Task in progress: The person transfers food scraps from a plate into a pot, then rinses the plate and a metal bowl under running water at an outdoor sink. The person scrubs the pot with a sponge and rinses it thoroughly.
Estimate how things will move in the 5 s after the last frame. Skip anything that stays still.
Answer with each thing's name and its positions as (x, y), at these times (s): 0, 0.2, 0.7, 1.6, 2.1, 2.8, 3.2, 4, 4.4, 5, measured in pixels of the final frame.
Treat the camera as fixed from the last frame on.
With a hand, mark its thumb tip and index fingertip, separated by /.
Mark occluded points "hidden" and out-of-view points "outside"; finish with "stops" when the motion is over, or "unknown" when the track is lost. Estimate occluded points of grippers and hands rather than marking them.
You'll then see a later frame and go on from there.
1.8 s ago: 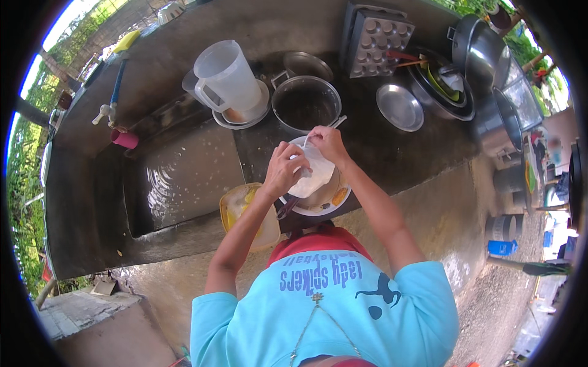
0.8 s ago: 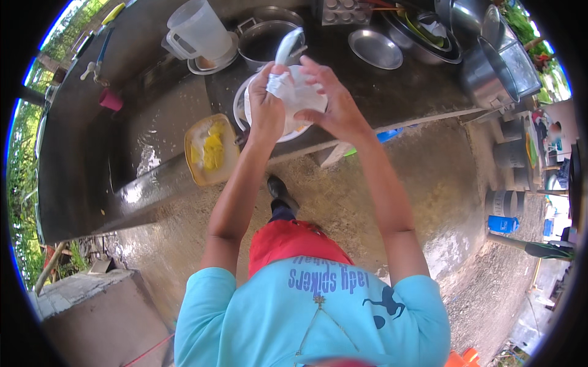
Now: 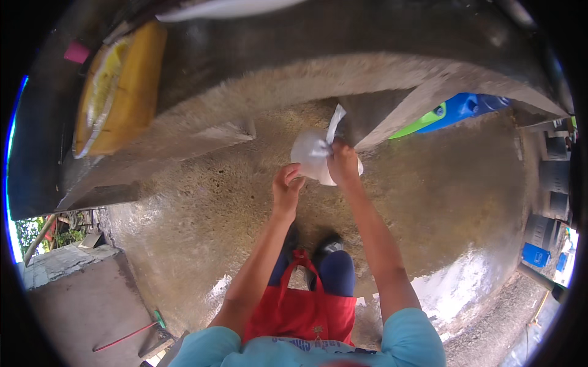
white plastic bag: (315, 156) (306, 147) (298, 91) hidden hidden hidden hidden hidden hidden hidden
left hand: (305, 179)/(299, 164) (307, 180)/(304, 170) (318, 178)/(317, 164) (336, 196)/(338, 182) (469, 119)/(465, 87) (451, 18)/(449, 6) (442, 19)/(439, 6) (453, 22)/(444, 10) stops
right hand: (331, 154)/(331, 149) (312, 134)/(319, 134) (321, 47)/(319, 44) (339, 111)/(337, 106) (535, 116)/(541, 88) (480, 16)/(482, 14) (480, 11)/(481, 12) (476, 15)/(478, 12) (477, 17)/(478, 17) (456, 21)/(452, 13)

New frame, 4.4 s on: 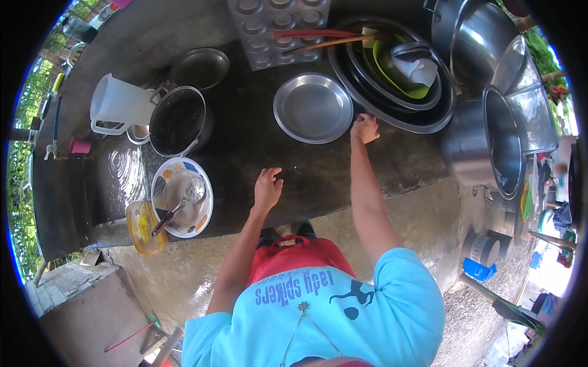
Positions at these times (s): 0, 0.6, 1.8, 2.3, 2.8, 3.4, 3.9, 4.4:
left hand: (281, 181)/(280, 170) (287, 175)/(286, 164) (288, 183)/(286, 171) (307, 187)/(309, 175) (286, 176)/(287, 166) (248, 196)/(247, 187) (191, 235)/(173, 237) (204, 217)/(204, 211)
right hand: (359, 119)/(361, 118) (297, 170)/(295, 164) (364, 136)/(364, 135) (360, 131)/(362, 128) (337, 170)/(335, 163) (278, 206)/(277, 188) (246, 209)/(243, 202) (206, 143)/(234, 131)

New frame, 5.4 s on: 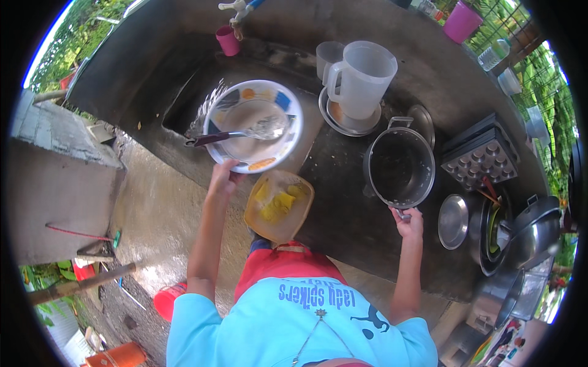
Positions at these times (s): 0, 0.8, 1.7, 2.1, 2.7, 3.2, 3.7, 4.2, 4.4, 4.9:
white patterned bowl with ladle: (254, 127) (209, 103) (222, 107) (222, 106) (216, 98) stops
metal pot with two handles: (401, 168) (270, 103) (285, 111) (280, 118) (272, 119) (270, 137) (261, 114) (252, 110) stops
round metal pot lid: (422, 126) (422, 126) (422, 126) (422, 126) (422, 126) (419, 151) (344, 151) (236, 112) (178, 122) (128, 185)
left hand: (235, 161)/(238, 159) (202, 119)/(198, 110) (208, 125)/(206, 122) (213, 126)/(217, 129) (261, 135)/(261, 136) (257, 138)/(253, 142) (240, 111)/(241, 104) (211, 93)/(214, 94) (158, 133)/(168, 133) (132, 204)/(133, 200)
right hand: (405, 212)/(405, 201) (290, 143)/(304, 131) (300, 140)/(315, 132) (296, 148)/(311, 139) (417, 151)/(410, 161) (414, 172)/(413, 169) (357, 192)/(372, 183) (265, 134)/(274, 120) (211, 128)/(213, 116) (150, 169)/(151, 165)

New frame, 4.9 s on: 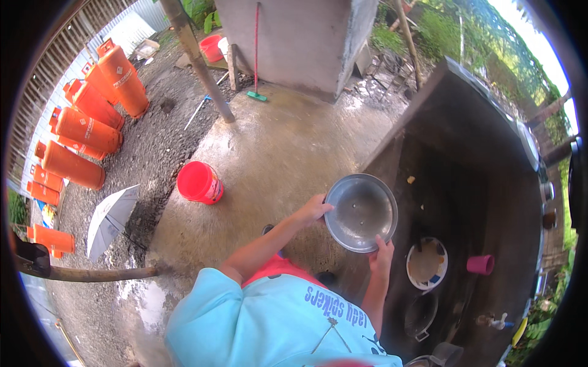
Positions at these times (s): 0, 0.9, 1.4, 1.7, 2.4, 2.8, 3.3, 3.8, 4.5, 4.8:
round metal pot lid: (360, 213) (188, 93) (157, 77) (154, 63) (170, 40) (183, 29) (200, 20) (208, 19) (213, 23) (214, 21)
left hand: (333, 208)/(336, 203) (189, 118)/(190, 116) (159, 98)/(160, 99) (155, 81)/(156, 81) (168, 54)/(169, 54) (180, 39)/(182, 39) (195, 29)/(198, 29) (201, 27)/(204, 27) (205, 28)/(207, 29) (206, 25)/(210, 25)
right hand: (377, 237)/(379, 230) (209, 87)/(210, 84) (164, 78)/(158, 74) (160, 64)/(158, 60) (179, 36)/(184, 32) (202, 24)/(207, 21) (232, 18)/(234, 16) (227, 20)/(230, 16) (228, 57)/(228, 58) (231, 43)/(227, 44)

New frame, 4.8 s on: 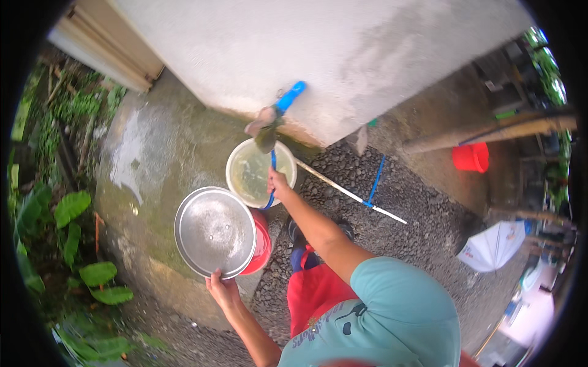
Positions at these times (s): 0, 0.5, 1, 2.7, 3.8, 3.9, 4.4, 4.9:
round metal pot lid: (215, 232) (267, 227) (426, 195) (510, 112) (501, 58) (498, 52) (483, 28) (481, 16)
white bucket with blue handle: (261, 172) (314, 194) (416, 225) (487, 185) hidden hidden hidden hidden
left hand: (218, 271)/(209, 258) (254, 266)/(244, 248) (420, 221)/(416, 205) (513, 120)/(511, 117) (496, 59)/(495, 57) (495, 54)/(494, 52) (486, 32)/(484, 30) (485, 19)/(482, 17)
right hand: (270, 166)/(271, 177) (317, 191)/(316, 202) (416, 222)/(417, 230) (485, 190)/(485, 192) (509, 67)/(506, 65) (507, 60)/(503, 58) (479, 28)/(479, 27) (482, 21)/(479, 21)

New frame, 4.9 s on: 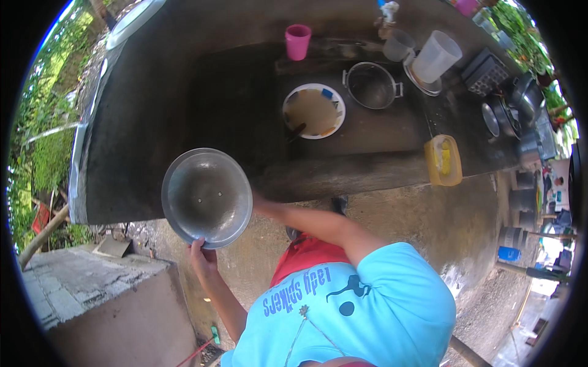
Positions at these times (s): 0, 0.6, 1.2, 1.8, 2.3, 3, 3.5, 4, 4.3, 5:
round metal pot lid: (207, 198) (310, 135) (303, 139) (373, 119) (364, 128) (337, 113) (328, 109) (342, 103) stops
left hand: (202, 237)/(196, 228) (272, 165)/(251, 165) (263, 158)/(252, 155) (341, 145)/(336, 142) (347, 144)/(346, 142) (328, 135)/(323, 125) (326, 131)/(320, 120) (332, 125)/(325, 111) (327, 123)/(319, 110) (357, 125)/(357, 107)
right hand: (229, 190)/(226, 190) (337, 131)/(332, 122) (330, 139)/(328, 133) (394, 116)/(395, 110) (382, 113)/(381, 109) (320, 52)/(318, 40) (333, 103)/(329, 94) (333, 98)/(326, 93) (365, 97)/(359, 87) (368, 98)/(370, 89)

